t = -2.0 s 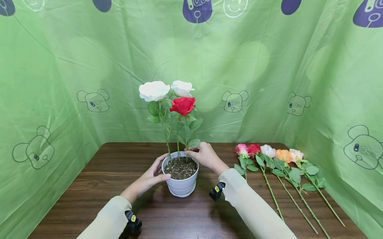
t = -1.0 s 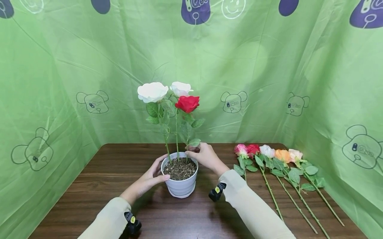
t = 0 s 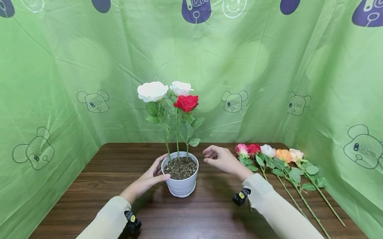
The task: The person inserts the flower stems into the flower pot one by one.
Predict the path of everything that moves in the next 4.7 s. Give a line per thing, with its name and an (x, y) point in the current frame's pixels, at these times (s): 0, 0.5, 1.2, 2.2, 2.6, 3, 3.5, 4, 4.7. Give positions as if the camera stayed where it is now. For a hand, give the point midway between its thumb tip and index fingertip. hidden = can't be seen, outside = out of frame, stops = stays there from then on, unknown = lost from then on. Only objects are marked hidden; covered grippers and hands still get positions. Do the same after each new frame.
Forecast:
pink rose: (244, 161) (244, 161) (244, 161) (245, 172) (244, 171) (244, 167) (242, 157) (238, 141) (219, 125)
right hand: (203, 158) (221, 165) (243, 177) (246, 183) (246, 181) (245, 177) (243, 167) (236, 156) (220, 144)

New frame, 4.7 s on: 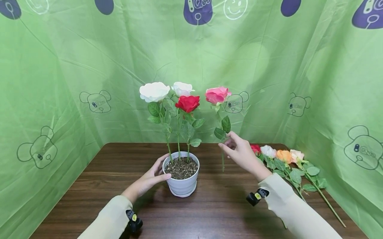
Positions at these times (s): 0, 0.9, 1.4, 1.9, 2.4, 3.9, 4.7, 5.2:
pink rose: (220, 123) (195, 116) (185, 123) (181, 128) (180, 129) (177, 134) stops
right hand: (221, 144) (190, 137) (181, 141) (178, 145) (177, 150) (176, 157) stops

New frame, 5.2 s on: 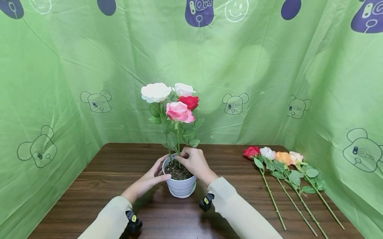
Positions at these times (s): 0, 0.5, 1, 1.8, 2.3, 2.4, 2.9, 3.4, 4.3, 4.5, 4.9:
large red rose: (263, 177) (263, 177) (263, 177) (263, 177) (263, 177) (263, 177) (263, 177) (263, 177) (260, 165) (257, 158) (250, 145)
right hand: (177, 159) (176, 159) (181, 158) (209, 162) (237, 167) (246, 170) (267, 185) (268, 192) (262, 181) (259, 174) (250, 167)

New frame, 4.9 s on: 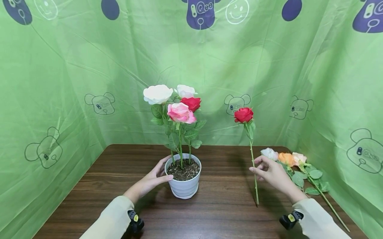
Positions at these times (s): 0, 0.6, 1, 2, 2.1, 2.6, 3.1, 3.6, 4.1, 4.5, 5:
large red rose: (251, 146) (236, 128) (220, 115) (180, 115) (178, 119) (172, 125) (169, 127) (170, 128) (169, 131) (171, 132) (172, 132)
right hand: (252, 168) (235, 154) (218, 145) (176, 145) (174, 146) (169, 149) (168, 153) (169, 155) (171, 158) stops

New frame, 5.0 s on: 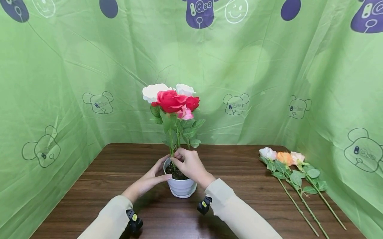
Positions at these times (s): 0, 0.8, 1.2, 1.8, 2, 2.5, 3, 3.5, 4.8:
right hand: (171, 160) (171, 160) (170, 160) (172, 159) (175, 158) (185, 156) (200, 159) (222, 162) (286, 188)

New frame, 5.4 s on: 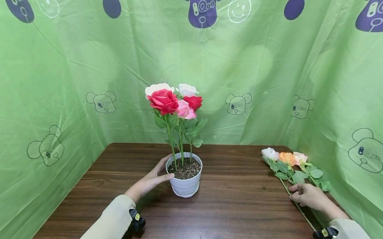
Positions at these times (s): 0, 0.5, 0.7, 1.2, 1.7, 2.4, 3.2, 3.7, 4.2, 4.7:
white rose: (285, 185) (279, 180) (278, 177) (271, 164) (258, 149) (240, 130) (220, 104) (204, 109) (198, 115) (195, 120)
right hand: (291, 196) (288, 196) (286, 192) (279, 181) (265, 170) (240, 158) (213, 140) (199, 141) (195, 143) (191, 149)

